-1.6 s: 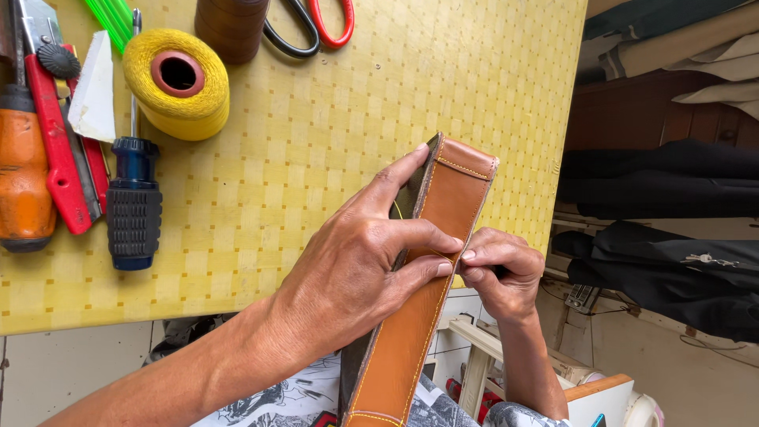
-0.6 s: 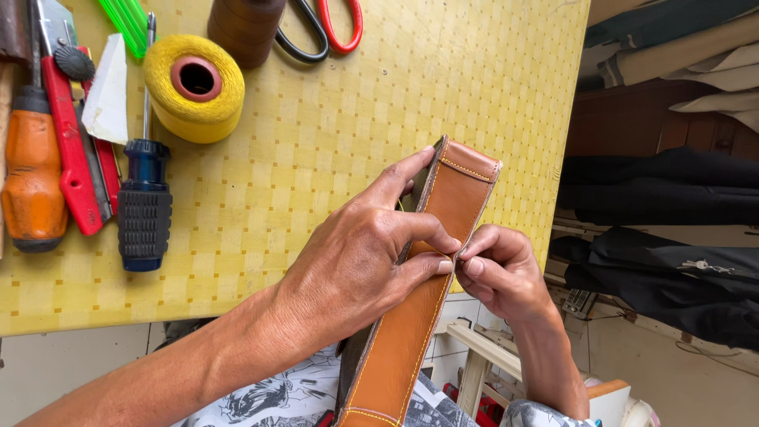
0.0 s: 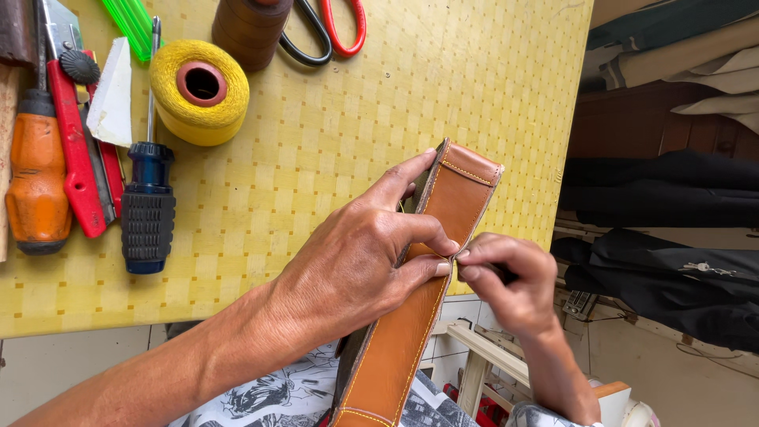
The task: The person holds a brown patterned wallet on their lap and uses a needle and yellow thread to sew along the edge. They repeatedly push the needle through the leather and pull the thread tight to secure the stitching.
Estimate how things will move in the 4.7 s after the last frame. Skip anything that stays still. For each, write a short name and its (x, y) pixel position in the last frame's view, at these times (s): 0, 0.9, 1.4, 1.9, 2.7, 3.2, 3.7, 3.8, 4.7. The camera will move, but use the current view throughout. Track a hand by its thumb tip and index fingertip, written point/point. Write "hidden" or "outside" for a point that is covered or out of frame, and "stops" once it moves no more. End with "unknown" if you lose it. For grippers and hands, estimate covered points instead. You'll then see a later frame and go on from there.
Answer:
brown patterned leather wallet: (410, 293) (447, 301) (419, 292) (390, 299) (390, 270) (384, 271) (385, 271) (385, 272) (384, 264)
wooden-handled stitching awl: (496, 269) (509, 277) (501, 279) (439, 265) (386, 251) (382, 255) (376, 246) (375, 247) (410, 240)
strand of yellow thread: (448, 259) (477, 267) (446, 261) (379, 258) (319, 260) (336, 245) (335, 243) (336, 243) (368, 224)
left hand: (449, 272)/(453, 266) (480, 287)/(483, 271) (453, 281)/(465, 260) (389, 282)/(396, 255) (295, 283)/(292, 281) (326, 256)/(335, 248) (322, 254)/(330, 245) (322, 253)/(332, 248) (330, 245)/(340, 239)
right hand: (465, 274)/(465, 268) (491, 287)/(488, 279) (466, 280)/(475, 275) (406, 274)/(410, 272) (365, 258)/(367, 252) (365, 255)/(366, 257) (360, 256)/(364, 243) (357, 254)/(364, 243) (386, 230)/(388, 236)

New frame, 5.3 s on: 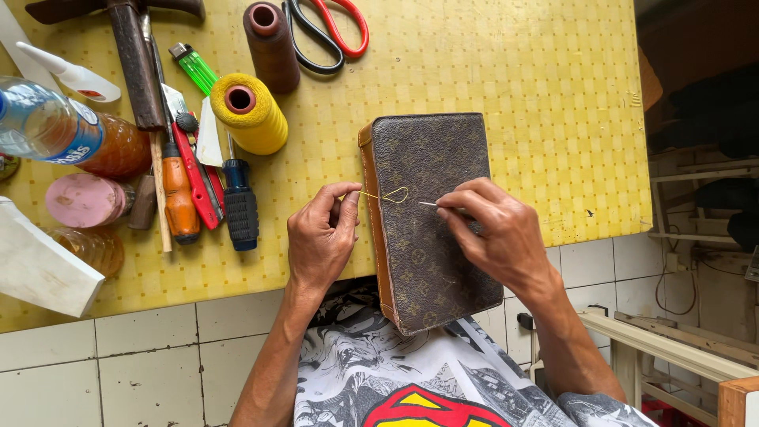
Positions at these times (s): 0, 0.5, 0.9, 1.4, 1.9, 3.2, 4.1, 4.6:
wooden-handled stitching awl: (460, 212) (436, 213) (436, 214) (437, 216) (435, 215) hidden (419, 209) (415, 187)
strand of yellow thread: (389, 196) (388, 197) (389, 197) (388, 198) (388, 198) (382, 196) (363, 196) (369, 191)
left hand: (354, 202)/(362, 196) (358, 202)/(363, 196) (359, 202)/(364, 196) (359, 201)/(364, 195) (359, 202)/(364, 195) (347, 205)/(349, 205) (316, 187)/(332, 206) (373, 209)/(376, 199)
right hand: (443, 215)/(440, 211) (417, 214)/(418, 210) (416, 216)/(416, 212) (417, 217)/(417, 214) (418, 217)/(417, 216) outside/(749, 184) (405, 223)/(406, 215) (398, 193)/(395, 188)

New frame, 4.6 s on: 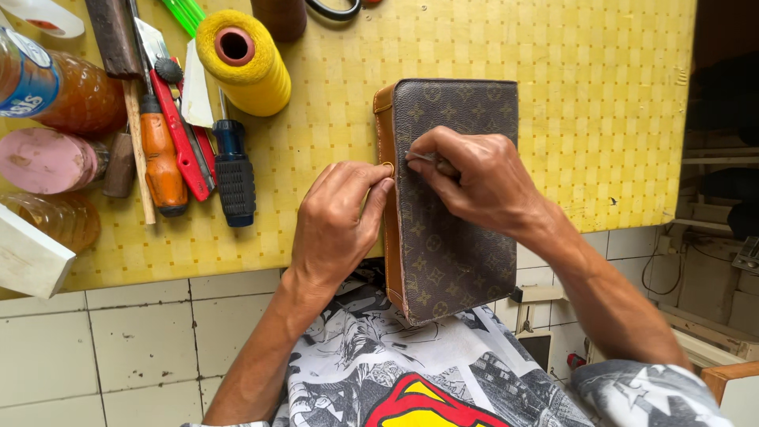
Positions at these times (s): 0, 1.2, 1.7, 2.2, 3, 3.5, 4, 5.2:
brown patterned leather wallet: (448, 199) (454, 195) (450, 196) (449, 193) (435, 201) (475, 205) (506, 200) (468, 197)
wooden-handled stitching awl: (440, 165) (675, 212) (476, 188) (431, 185) (433, 186) (548, 175) (604, 163) (555, 148)
strand of yellow thread: (388, 166) (360, 164) (323, 161) (323, 161) (405, 160) (482, 158) (513, 151) (422, 123)
left hand: (392, 189)/(395, 176) (327, 226)/(319, 211) (384, 190)/(392, 152) (391, 188)/(397, 155) (395, 195)/(398, 156) (496, 182)/(497, 145) (531, 177)/(535, 141) (492, 170)/(500, 145)
right hand: (420, 170)/(417, 164) (649, 211)/(655, 191) (492, 212)/(475, 178) (443, 202)/(422, 176) (446, 206)/(421, 180) (544, 189)/(523, 168) (564, 181)/(561, 168) (524, 173)/(529, 166)

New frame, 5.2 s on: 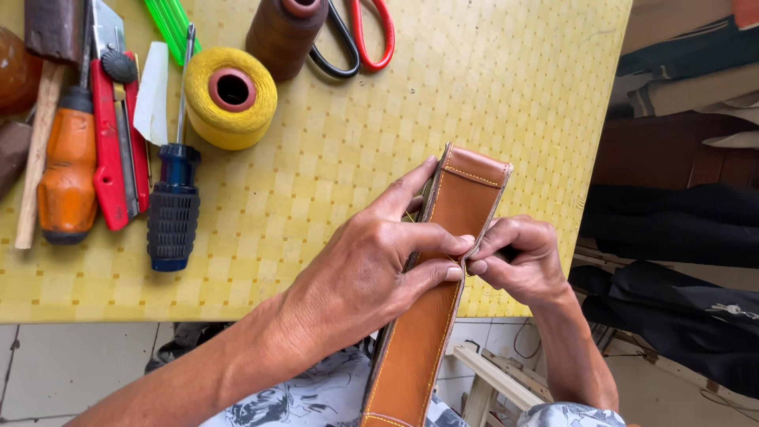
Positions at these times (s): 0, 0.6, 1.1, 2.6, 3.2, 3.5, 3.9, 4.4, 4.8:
brown patterned leather wallet: (429, 291) (420, 286) (381, 274) (373, 277) (373, 280) (373, 280) (364, 272) stops
wooden-handled stitching awl: (503, 254) (496, 258) (417, 248) hidden (401, 239) (401, 239) (387, 231) (350, 224) (345, 225)
strand of yellow thread: (410, 218) (442, 251) (335, 216) (308, 228) (308, 227) (313, 230) (322, 220) (328, 217) (331, 221)
left hand: (462, 276)/(473, 255) (449, 273)/(462, 248) (360, 258)/(361, 246) (259, 253)/(261, 256) (252, 249)/(257, 254) (275, 243)/(282, 233) (314, 232)/(321, 213) (313, 235)/(327, 223) (311, 239)/(329, 230)
right hand: (474, 270)/(478, 264) (462, 267)/(468, 260) (400, 285)/(396, 239) (359, 240)/(355, 240) (483, 276)/(483, 267) (484, 390)/(480, 342) (370, 250)/(393, 230) (351, 229)/(365, 245) (356, 235)/(362, 240)

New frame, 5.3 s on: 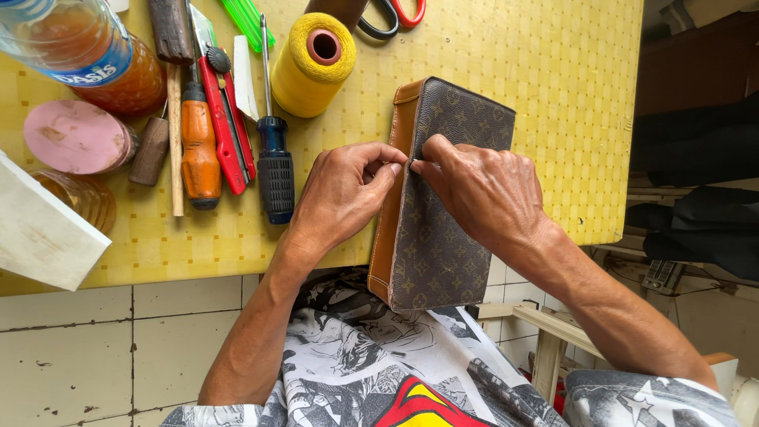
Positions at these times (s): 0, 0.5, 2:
wooden-handled stitching awl: (435, 162) (452, 161) (506, 177)
strand of yellow thread: (406, 163) (421, 148) (406, 152)
left hand: (393, 176)/(407, 170) (393, 167)/(401, 150) (361, 149)/(364, 146)
right hand: (425, 170)/(435, 168) (422, 170)/(449, 155) (486, 175)/(491, 170)

